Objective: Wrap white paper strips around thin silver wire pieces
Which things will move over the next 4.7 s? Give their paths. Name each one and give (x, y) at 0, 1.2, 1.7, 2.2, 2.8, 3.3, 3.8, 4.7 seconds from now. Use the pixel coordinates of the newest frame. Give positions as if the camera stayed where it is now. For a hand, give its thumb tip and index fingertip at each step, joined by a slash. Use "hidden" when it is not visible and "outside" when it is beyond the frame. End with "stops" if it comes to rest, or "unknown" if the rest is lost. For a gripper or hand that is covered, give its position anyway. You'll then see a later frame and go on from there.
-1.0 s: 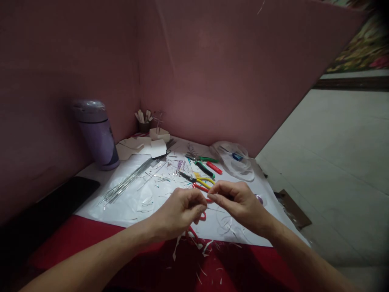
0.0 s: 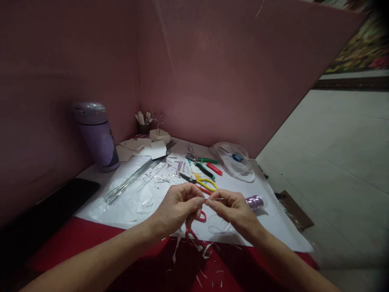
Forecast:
thin wire piece with white paper strip and purple thread wrapping: (210, 200) (207, 201) (207, 202) (207, 202) (212, 207) (211, 206) (212, 202) (215, 209)
left hand: (207, 198)/(204, 202) (207, 200)/(203, 204) (209, 200)/(205, 204) (207, 199)/(203, 203) (209, 208)/(207, 212) (209, 207)/(205, 209) (209, 202)/(204, 205) (211, 208)/(207, 212)
right hand: (207, 199)/(210, 207) (209, 209)/(208, 216) (208, 208)/(208, 217) (209, 207)/(208, 215) (213, 200)/(213, 208) (215, 198)/(215, 206) (213, 197)/(213, 205) (210, 201)/(210, 209)

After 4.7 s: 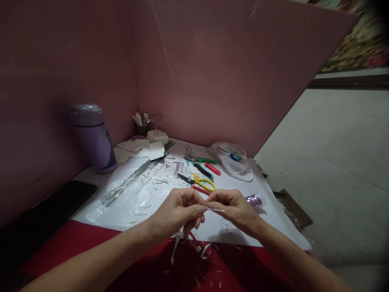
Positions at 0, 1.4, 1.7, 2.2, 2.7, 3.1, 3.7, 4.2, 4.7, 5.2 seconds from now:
thin wire piece with white paper strip and purple thread wrapping: (212, 209) (201, 199) (205, 211) (207, 210) (209, 214) (212, 209) (211, 207) (208, 204) (205, 204) (199, 198)
left hand: (208, 208)/(205, 212) (202, 196)/(199, 201) (203, 210)/(201, 215) (206, 209)/(202, 213) (209, 212)/(205, 217) (207, 207)/(205, 210) (208, 205)/(204, 209) (205, 202)/(203, 207) (204, 200)/(202, 203) (202, 196)/(196, 200)
right hand: (207, 201)/(207, 209) (204, 219)/(199, 230) (211, 199)/(212, 209) (213, 196)/(215, 205) (211, 198)/(212, 207) (208, 208)/(207, 217) (210, 201)/(209, 210) (210, 218)/(205, 226) (207, 218)/(208, 225) (200, 197)/(203, 201)

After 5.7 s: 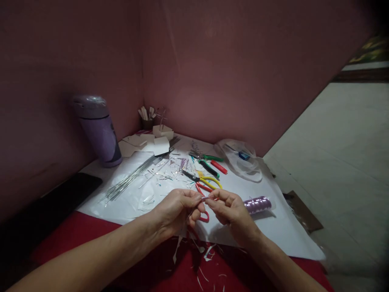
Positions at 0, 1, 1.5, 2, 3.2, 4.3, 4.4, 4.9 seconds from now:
thin wire piece with white paper strip and purple thread wrapping: (204, 199) (206, 201) (208, 199) (206, 198) (207, 193) (215, 196) (214, 192) (213, 197)
left hand: (205, 196)/(204, 208) (206, 195)/(205, 206) (209, 197)/(206, 202) (208, 194)/(205, 201) (202, 189)/(197, 198) (214, 203)/(213, 196) (208, 196)/(210, 192) (209, 200)/(205, 206)
right hand: (207, 199)/(208, 203) (210, 203)/(211, 209) (208, 201)/(212, 208) (208, 202)/(208, 210) (229, 192)/(223, 204) (220, 194)/(220, 206) (222, 193)/(223, 205) (225, 193)/(224, 203)

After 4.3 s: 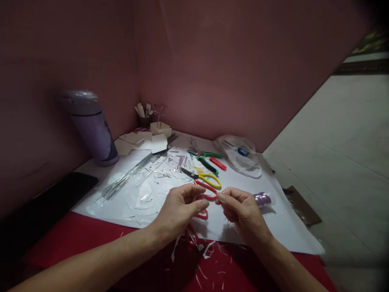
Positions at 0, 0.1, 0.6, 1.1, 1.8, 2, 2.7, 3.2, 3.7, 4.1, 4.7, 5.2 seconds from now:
thin wire piece with white paper strip and purple thread wrapping: (213, 193) (212, 189) (211, 195) (202, 199) (203, 199) (203, 200) (204, 201) (207, 198) (204, 200) (203, 201) (207, 203) (206, 205)
left hand: (212, 200)/(211, 194) (206, 194)/(208, 189) (207, 198)/(203, 204) (204, 192)/(200, 189) (207, 193)/(206, 188) (207, 194)/(205, 189) (208, 197)/(207, 189) (206, 191)/(203, 193) (205, 190)/(203, 196) (202, 191)/(201, 194) (210, 201)/(210, 199) (209, 198)/(208, 200)
right hand: (218, 192)/(218, 204) (221, 190)/(221, 202) (223, 190)/(222, 201) (210, 202)/(209, 214) (208, 206)/(208, 221) (209, 207)/(206, 220) (209, 203)/(212, 218) (215, 209)/(217, 223) (211, 216)/(210, 227) (210, 217)/(210, 227) (217, 216)/(218, 231) (214, 220)/(218, 237)

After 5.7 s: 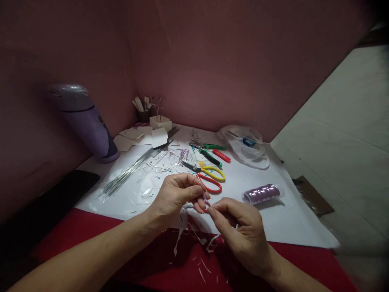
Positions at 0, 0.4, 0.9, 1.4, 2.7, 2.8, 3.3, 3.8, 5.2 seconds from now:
thin wire piece with white paper strip and purple thread wrapping: (206, 200) (208, 196) (209, 202) (210, 205) (204, 193) (202, 191) (209, 196) (213, 203) (220, 203)
left hand: (207, 186)/(206, 192) (207, 186)/(212, 186) (209, 197)/(209, 197) (209, 200)/(210, 199) (212, 194)/(205, 199) (210, 193)/(203, 197) (210, 198)/(208, 193) (215, 202)/(210, 199) (214, 211)/(214, 213)
right hand: (211, 211)/(212, 219) (214, 204)/(218, 219) (219, 213)/(229, 222) (219, 216)/(229, 222) (208, 210)/(205, 219) (208, 211)/(204, 219) (209, 204)/(205, 211) (214, 199)/(219, 218) (221, 208)/(215, 218)

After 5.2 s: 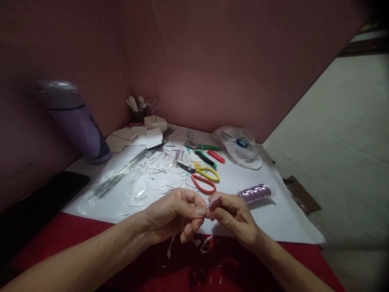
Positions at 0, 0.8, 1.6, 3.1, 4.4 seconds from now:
thin wire piece with white paper strip and purple thread wrapping: (213, 204) (216, 210) (214, 202) (206, 202) (205, 189)
left hand: (207, 212)/(208, 214) (211, 221)/(209, 222) (208, 211)/(208, 213) (207, 205)/(210, 212) (204, 195)/(200, 203)
right hand: (215, 209)/(209, 219) (218, 209)/(216, 230) (215, 199)/(213, 216) (209, 193)/(212, 214) (213, 188)/(211, 193)

